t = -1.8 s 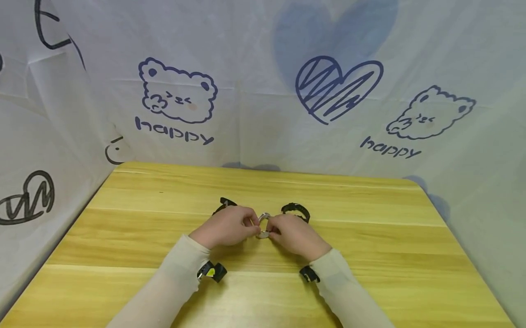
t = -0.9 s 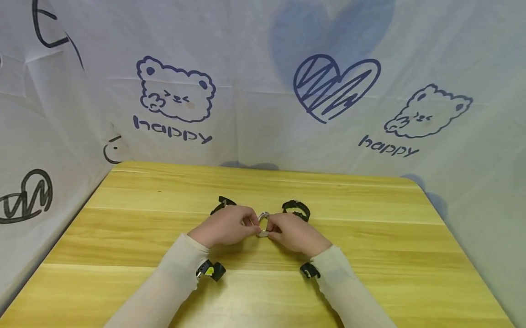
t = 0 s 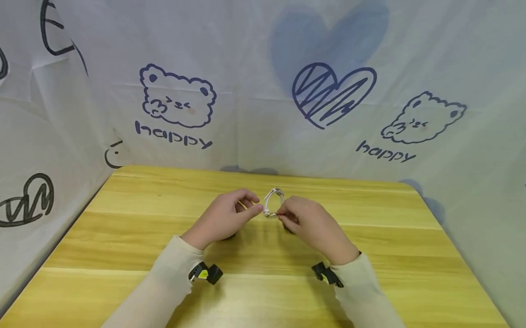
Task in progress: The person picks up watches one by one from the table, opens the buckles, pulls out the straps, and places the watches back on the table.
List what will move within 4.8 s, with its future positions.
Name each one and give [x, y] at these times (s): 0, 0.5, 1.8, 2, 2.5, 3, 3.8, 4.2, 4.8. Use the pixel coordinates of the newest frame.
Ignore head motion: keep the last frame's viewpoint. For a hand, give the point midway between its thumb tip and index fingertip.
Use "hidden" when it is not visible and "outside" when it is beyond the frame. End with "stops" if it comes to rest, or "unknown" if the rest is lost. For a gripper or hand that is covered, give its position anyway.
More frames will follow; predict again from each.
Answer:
white-strap wristwatch: [273, 204] [270, 207] [264, 210] [264, 211] [268, 223] [266, 220] [263, 227] [265, 227] [267, 221]
left hand: [261, 203] [258, 203] [258, 212] [258, 212] [261, 222] [267, 217] [270, 220] [270, 219] [269, 214]
right hand: [277, 216] [273, 219] [269, 219] [272, 205] [272, 213] stops

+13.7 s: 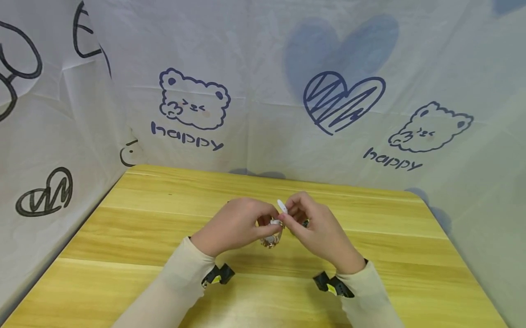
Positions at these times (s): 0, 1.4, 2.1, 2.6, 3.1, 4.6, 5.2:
white-strap wristwatch: [275, 228] [277, 217] [277, 221] [278, 224] [276, 227] [277, 226] [279, 214]
left hand: [277, 224] [280, 208] [282, 212] [281, 213] [282, 215] [278, 217] [281, 212]

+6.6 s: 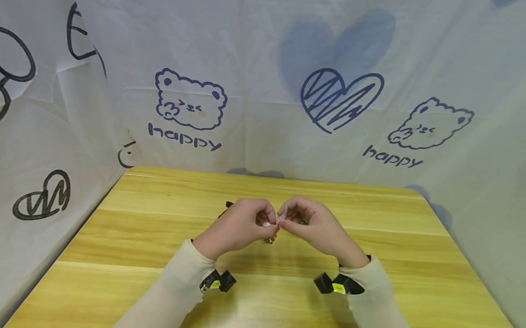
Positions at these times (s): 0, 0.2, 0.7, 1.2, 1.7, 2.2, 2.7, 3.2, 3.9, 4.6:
left hand: [273, 225] [272, 225] [274, 223] [278, 219] [281, 215] [282, 217] [282, 213] stops

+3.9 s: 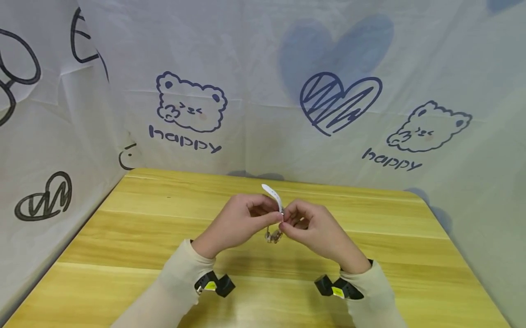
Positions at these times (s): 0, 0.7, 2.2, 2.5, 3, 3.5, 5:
white-strap wristwatch: [275, 226] [272, 226] [276, 226] [276, 226] [275, 225] [277, 216] [264, 228]
left hand: [280, 213] [279, 211] [281, 211] [280, 210] [275, 203] [270, 199] [256, 203]
right hand: [278, 222] [277, 221] [278, 214] [278, 214] [281, 213] [289, 200] [274, 210]

